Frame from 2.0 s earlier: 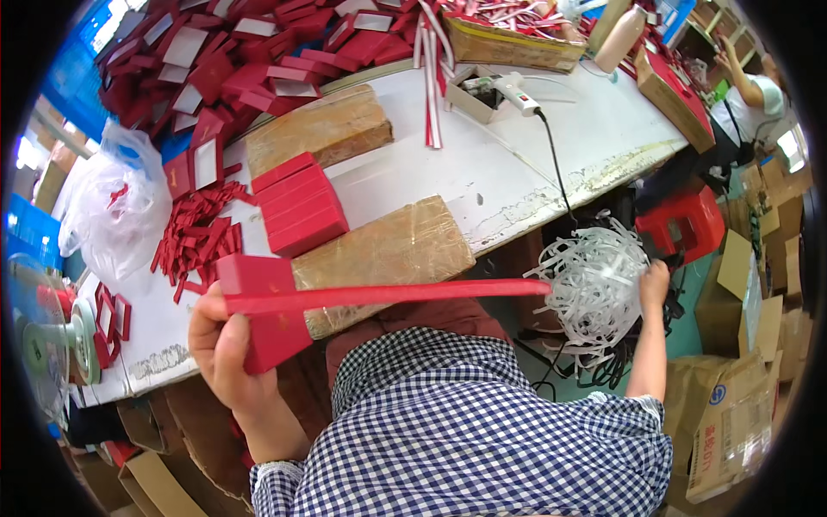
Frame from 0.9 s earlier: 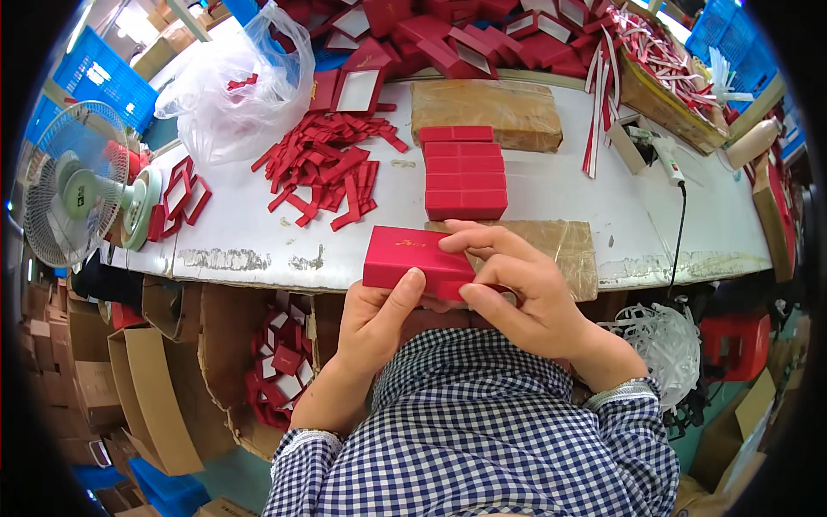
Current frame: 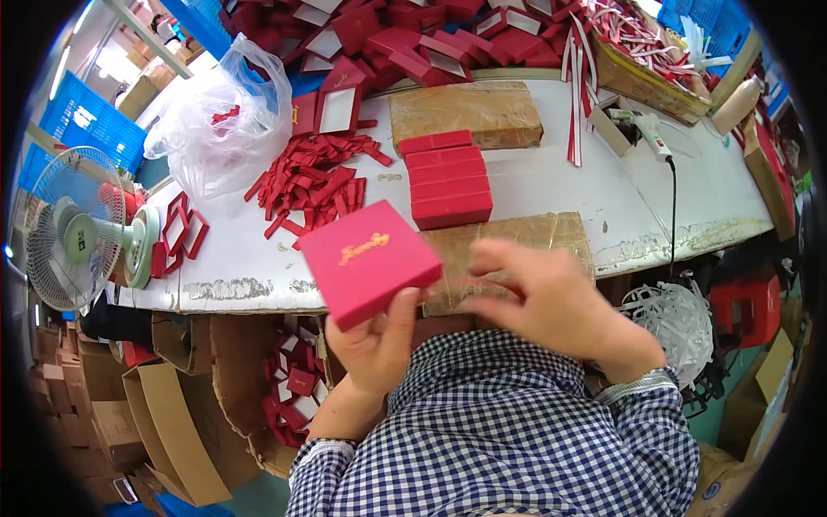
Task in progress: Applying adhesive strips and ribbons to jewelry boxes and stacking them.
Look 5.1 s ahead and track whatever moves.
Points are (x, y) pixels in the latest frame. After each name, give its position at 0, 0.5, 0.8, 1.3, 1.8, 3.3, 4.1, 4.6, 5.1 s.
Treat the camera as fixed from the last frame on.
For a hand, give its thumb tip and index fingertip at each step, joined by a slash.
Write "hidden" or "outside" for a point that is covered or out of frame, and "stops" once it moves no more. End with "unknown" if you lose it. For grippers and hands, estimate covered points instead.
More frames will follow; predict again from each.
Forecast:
red jewelry box lid: (370, 262) (363, 261) (387, 279) (421, 305) (386, 275) (396, 279) (399, 287) (418, 336) (395, 341)
red adhesive ribbon strip: (452, 284) (462, 273) (453, 279) (487, 302) (465, 300) (479, 279) (464, 272) (457, 346) hidden
left hand: (407, 290)/(403, 270) (349, 288)/(363, 276) (334, 302)/(358, 287) (345, 321)/(381, 294) (400, 319)/(399, 284) (343, 322)/(389, 264) (356, 329)/(387, 272) (366, 356)/(430, 290) (353, 367)/(397, 298)
right hand: (475, 297)/(480, 260) (523, 253)/(533, 264) (494, 253)/(505, 267) (491, 295)/(502, 290) (474, 300)/(506, 281) (461, 304)/(493, 292) (469, 267)/(477, 271) (457, 379)/(423, 257) (469, 370)/(454, 328)

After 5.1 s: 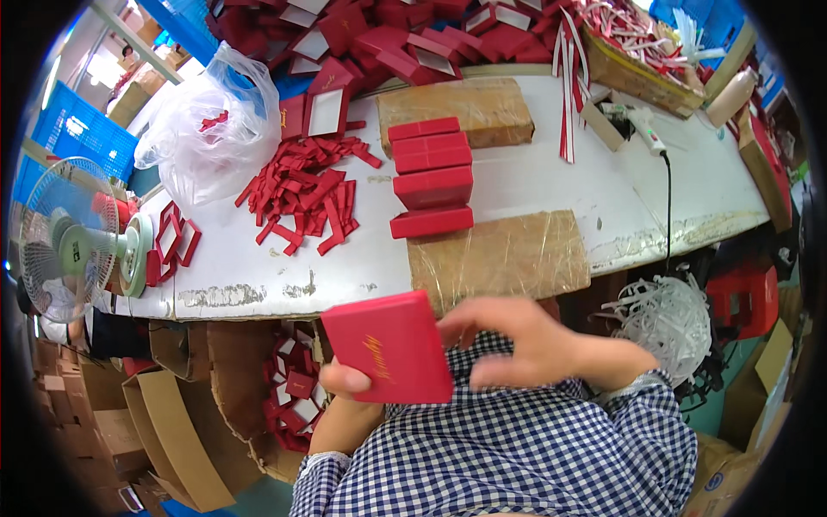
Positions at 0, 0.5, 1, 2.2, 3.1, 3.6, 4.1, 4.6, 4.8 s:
red jewelry box lid: (388, 348) (512, 91) (454, 68) (417, 133) stops
red jewelry box lid: hidden (455, 29) (455, 29) (455, 29) (455, 29) (455, 29) (462, 40) (479, 96) (507, 262)
left hand: (346, 376)/(388, 305) (444, 250)/(375, 163) (440, 209)/(357, 121) (452, 240)/(376, 151) (409, 179)/(381, 133) (338, 189)/(348, 157) (278, 253)/(292, 195) (422, 242)/(393, 167) (435, 280)/(473, 244)
right hand: (462, 376)/(447, 334) (523, 105)/(528, 82) (458, 68)/(460, 59) (419, 138)/(429, 124) (441, 129)/(445, 100) (474, 94)/(486, 68) (479, 60)/(474, 38) (549, 109)/(525, 79) (535, 234)/(505, 206)

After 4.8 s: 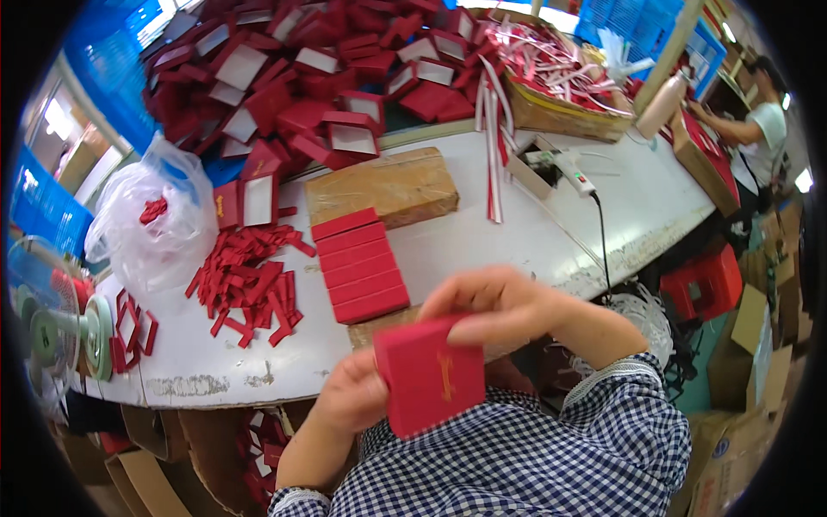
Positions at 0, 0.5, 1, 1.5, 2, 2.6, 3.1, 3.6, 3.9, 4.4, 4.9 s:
red jewelry box lid: (430, 374) (437, 390) (328, 377) (313, 420) (340, 429) (340, 418) (371, 466) (309, 424) (314, 416) (314, 402) (297, 422)
red adhesive ribbon strip: (491, 174) (497, 176) (440, 302) (402, 359) (439, 365) (435, 404) (391, 454) (361, 430) (360, 420) (378, 408) (379, 462)
white backing paper strip: hidden hidden hidden (369, 381) (440, 391) hidden hidden hidden hidden hidden hidden
left hand: (377, 376)/(408, 335) (417, 405)/(423, 387) (358, 389)/(358, 375) (367, 391)/(365, 382) (383, 402)/(384, 401) (299, 399)/(301, 393) (375, 421)/(359, 413) (326, 391)/(348, 368) (330, 388)/(357, 364) (357, 392)/(352, 366) (342, 431)/(321, 404)
right hand: (462, 323)/(432, 300) (506, 221)/(512, 216) (421, 341)/(406, 338) (389, 387)/(378, 373) (408, 389)/(402, 384) (678, 341)/(681, 329) (411, 394)/(403, 381) (400, 392)/(414, 391) (388, 390)/(406, 386) (382, 379)/(398, 374) (423, 427)/(403, 402)

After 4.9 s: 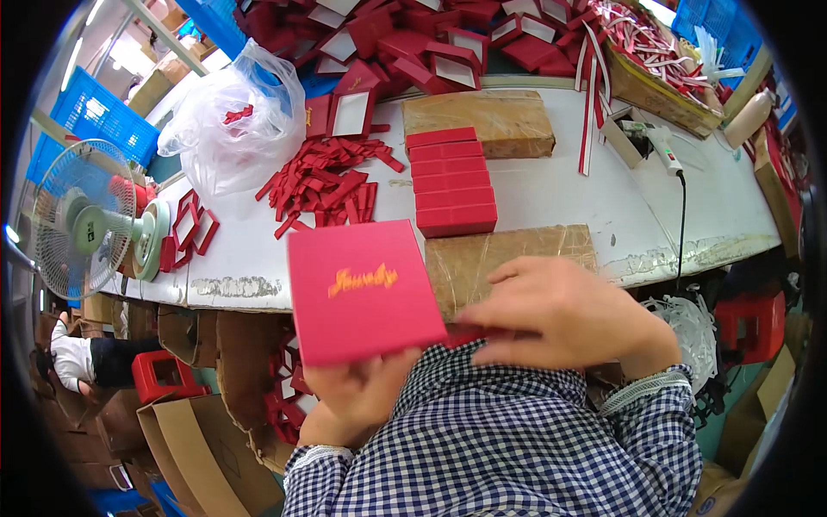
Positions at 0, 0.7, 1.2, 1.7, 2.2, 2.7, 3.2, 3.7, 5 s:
red jewelry box lid: (364, 291) (333, 292) (361, 323) (362, 278) (359, 300) (377, 289) (380, 297) (394, 301) (529, 212)
red adhesive ribbon strip: (465, 336) (427, 302) (449, 302) (445, 279) (433, 287) (456, 292) (445, 288) (467, 275) hidden
left hand: (398, 336)/(386, 299) (303, 311)/(310, 276) (312, 346)/(329, 321) (389, 307)/(389, 266) (326, 330)/(348, 275) (354, 324)/(382, 273) (345, 327)/(366, 282) (339, 327)/(378, 281) (396, 223)/(373, 180)
right hand: (487, 351)/(474, 316) (491, 283)/(506, 308) (464, 285)/(485, 313) (434, 291)/(441, 284) (474, 262)/(475, 277) (443, 314)/(457, 307) (473, 262)/(478, 270) (453, 309)/(458, 261) (586, 191)/(575, 150)

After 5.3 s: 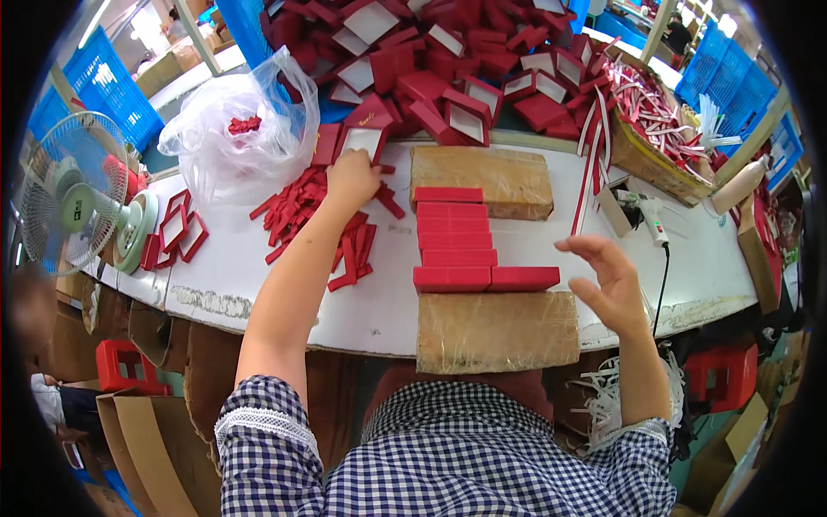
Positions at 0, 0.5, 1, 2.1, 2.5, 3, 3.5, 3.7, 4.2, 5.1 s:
red jewelry box lid: (360, 143) (470, 233) (503, 401) (441, 356) (436, 361) (451, 351) (395, 360) (484, 387) (413, 364) (421, 338)
red adhesive ribbon strip: hidden (597, 187) (597, 187) (578, 307) (583, 327) (588, 373) (494, 360) (525, 368) (481, 320) (460, 349)
white backing paper strip: hidden hidden hidden (463, 342) (461, 348) (511, 376) (670, 412) hidden hidden hidden
left hand: (377, 162)/(366, 152) (376, 242)/(411, 236) (430, 403)/(453, 379) (451, 355)/(453, 340) (448, 357)/(451, 350) (448, 361)/(451, 360) (358, 332)/(361, 327) (460, 370)/(462, 362) (371, 380)/(360, 335) (408, 347)/(442, 337)
right hand: (575, 281)/(574, 243) (549, 258)/(547, 207) (585, 237)/(581, 229) (476, 348)/(473, 333) (472, 356)/(472, 341) (500, 357)/(500, 348) (681, 414)/(686, 412) (682, 383)/(699, 364) (487, 349)/(475, 343) (455, 356)/(472, 362)

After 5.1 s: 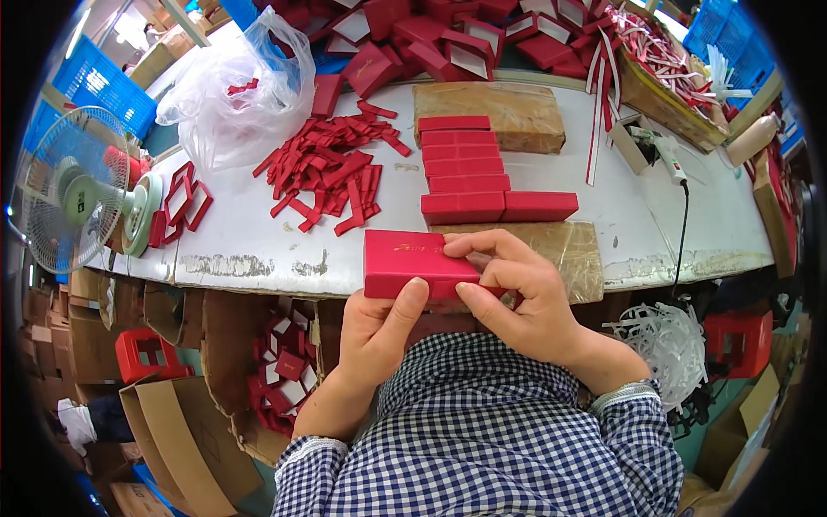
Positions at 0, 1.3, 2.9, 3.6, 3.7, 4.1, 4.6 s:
red jewelry box lid: (421, 264) (435, 292) (369, 273) (409, 297) (414, 312) (416, 347) (553, 175)
red adhesive ribbon strip: (472, 288) (509, 314) (444, 295) (479, 283) (471, 318) hidden hidden
left hand: (411, 282)/(448, 270) (367, 319)/(416, 267) (402, 309)/(388, 273) (362, 323)/(406, 272) (371, 322)/(422, 275) (360, 349)/(433, 306) (463, 249)/(407, 175)
right hand: (464, 291)/(484, 298) (501, 285)/(511, 291) (464, 302)/(471, 277) (463, 314)/(473, 256) (458, 355)/(465, 241) (487, 337)/(480, 285) (563, 180)/(558, 157)

